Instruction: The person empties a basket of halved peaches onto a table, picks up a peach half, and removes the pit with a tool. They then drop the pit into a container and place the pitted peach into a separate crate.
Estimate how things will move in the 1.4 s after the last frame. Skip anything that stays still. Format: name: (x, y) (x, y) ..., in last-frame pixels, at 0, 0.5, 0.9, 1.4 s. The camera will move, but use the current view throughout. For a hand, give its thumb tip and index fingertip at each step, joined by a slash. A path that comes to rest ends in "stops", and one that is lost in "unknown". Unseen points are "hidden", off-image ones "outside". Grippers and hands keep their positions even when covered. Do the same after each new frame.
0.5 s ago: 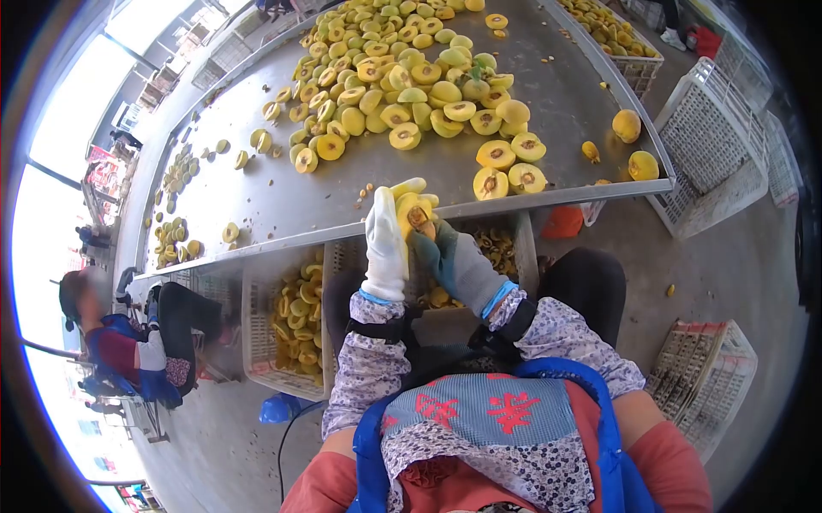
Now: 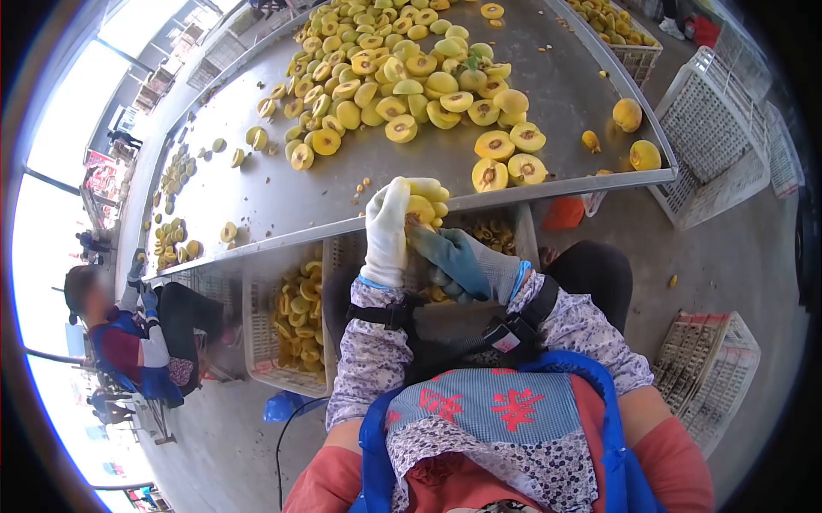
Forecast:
yellow peach half: (419, 212) (416, 210) (266, 241) hidden
small metal pitting tool: (415, 227) (417, 224) (447, 246) (410, 241)
brown peach pit: (414, 219) (412, 218) (442, 241) (405, 237)
left hand: (404, 179)/(432, 189) (384, 175)/(420, 179) (270, 221)/(281, 222) (323, 147)/(302, 139)
right hand: (413, 226)/(422, 265) (420, 227)/(434, 275) (439, 254)/(455, 248) (405, 251)/(421, 244)

